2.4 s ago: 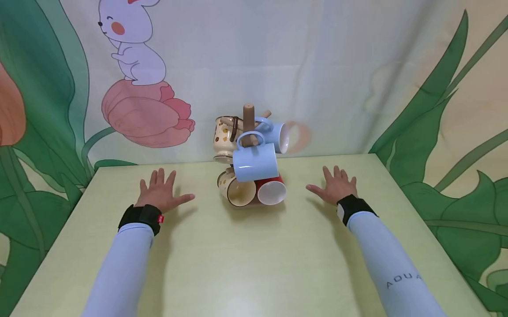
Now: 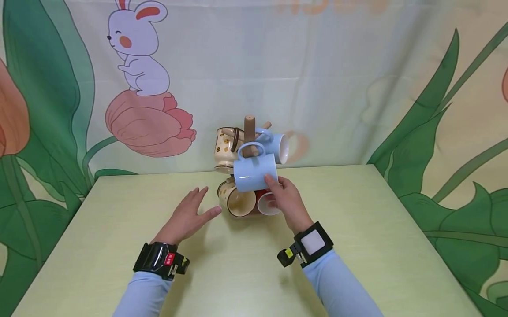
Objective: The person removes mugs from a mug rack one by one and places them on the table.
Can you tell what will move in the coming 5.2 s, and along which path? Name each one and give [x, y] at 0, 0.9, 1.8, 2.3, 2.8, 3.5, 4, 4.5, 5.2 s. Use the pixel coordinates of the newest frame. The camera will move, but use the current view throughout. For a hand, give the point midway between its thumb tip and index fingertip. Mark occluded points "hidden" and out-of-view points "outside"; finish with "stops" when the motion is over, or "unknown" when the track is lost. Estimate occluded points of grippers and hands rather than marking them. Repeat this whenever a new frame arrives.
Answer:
light blue mug: [255, 172] [255, 172] [262, 175] [269, 191] [267, 213] [250, 233] [251, 234] [242, 238] [190, 217]
left hand: [213, 193] [218, 218] [220, 219] [220, 216] [227, 218] [237, 239] [234, 239] [224, 238] [181, 221]
right hand: [261, 175] [260, 171] [266, 171] [271, 182] [261, 200] [246, 225] [246, 224] [250, 218] [290, 212]

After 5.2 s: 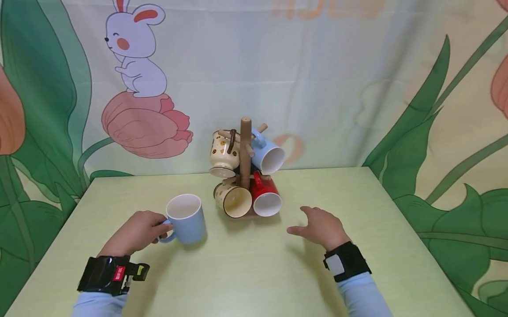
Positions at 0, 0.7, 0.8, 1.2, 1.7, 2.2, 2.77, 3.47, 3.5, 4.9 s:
light blue mug: [186, 218] [154, 202] [150, 202] [138, 198] [133, 199] [132, 201] [132, 201] [127, 198] stops
left hand: [177, 222] [152, 210] [148, 208] [138, 207] [134, 207] [133, 209] [134, 208] [168, 173] [171, 171] [223, 137]
right hand: [285, 213] [290, 212] [290, 211] [290, 210] [289, 213] [287, 214] [286, 214] [281, 198] [280, 197] [246, 157]

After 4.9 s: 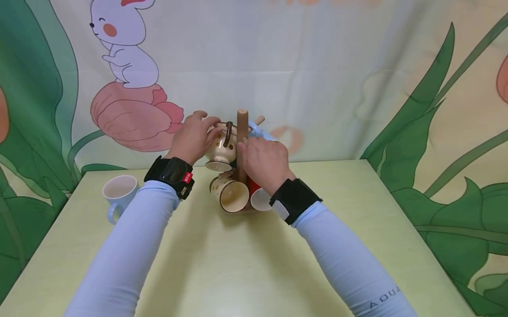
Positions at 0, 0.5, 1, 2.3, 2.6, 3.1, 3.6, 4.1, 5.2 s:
cream patterned footed mug: [222, 148] [222, 148] [223, 149] [227, 158] [229, 160] [233, 162] [239, 163] [246, 167] [241, 166]
wooden mug rack: [240, 158] [240, 159] [241, 158] [247, 157] [248, 156] [249, 153] [249, 149] [250, 146] [251, 145]
left hand: [219, 130] [219, 131] [219, 131] [220, 138] [221, 140] [223, 142] [225, 144] [230, 146] [221, 138]
right hand: [243, 152] [243, 152] [243, 152] [256, 147] [257, 145] [258, 140] [259, 137] [259, 135] [265, 132]

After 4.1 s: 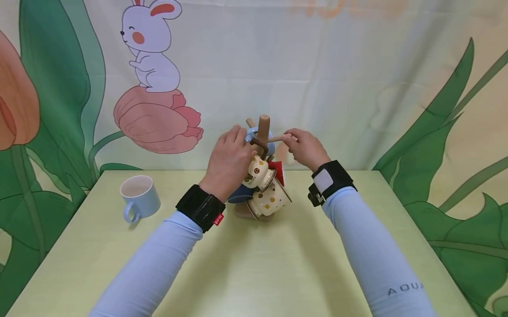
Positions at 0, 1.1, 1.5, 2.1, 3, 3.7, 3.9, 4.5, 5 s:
cream patterned footed mug: [260, 172] [255, 171] [253, 171] [247, 172] [244, 170] [252, 168] [253, 168] [258, 166] [263, 166]
wooden mug rack: [263, 151] [263, 150] [263, 150] [264, 137] [264, 139] [265, 140] stops
left hand: [245, 150] [237, 142] [230, 130] [244, 125] [245, 128] [242, 129] [241, 130] stops
right hand: [273, 140] [279, 138] [263, 148] [252, 157] [253, 159] [260, 158] [261, 157] [267, 154] [271, 152]

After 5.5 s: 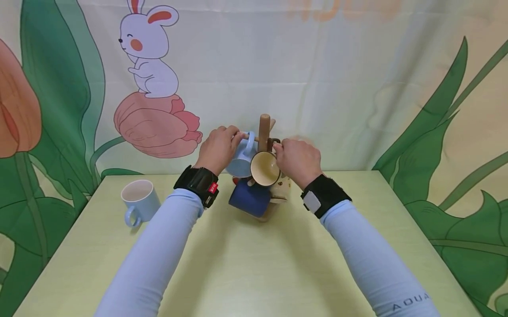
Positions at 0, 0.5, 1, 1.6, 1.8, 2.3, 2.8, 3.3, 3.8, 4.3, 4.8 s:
cream patterned footed mug: [266, 168] [271, 167] [274, 167] [277, 166] stops
left hand: [238, 138] [240, 140] [240, 141] [241, 144] [241, 145] [241, 145] [241, 144] [241, 144] [241, 144] [210, 157] [208, 198]
right hand: [271, 153] [272, 151] [274, 149] [273, 146] [273, 146] [273, 145] [273, 145] [274, 147] [273, 145] [292, 151] [284, 170]

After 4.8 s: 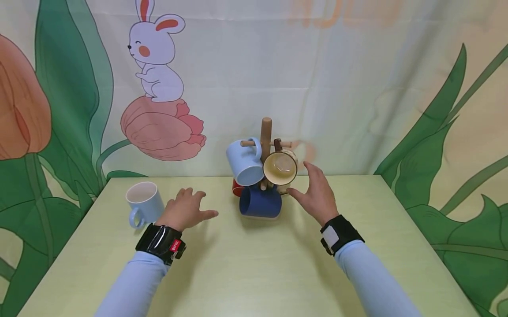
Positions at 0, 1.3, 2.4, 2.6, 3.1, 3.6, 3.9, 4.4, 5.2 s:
cream patterned footed mug: [280, 168] [280, 168] [288, 165] [296, 165] [305, 175] [297, 196] [289, 206] [273, 228] [266, 253]
left hand: [210, 200] [217, 217] [219, 219] [218, 220] [220, 220] [222, 219] [225, 218] [233, 216] [246, 240]
right hand: [286, 173] [273, 168] [282, 166] [285, 167] [292, 175] [287, 189] [280, 197] [265, 217] [258, 238]

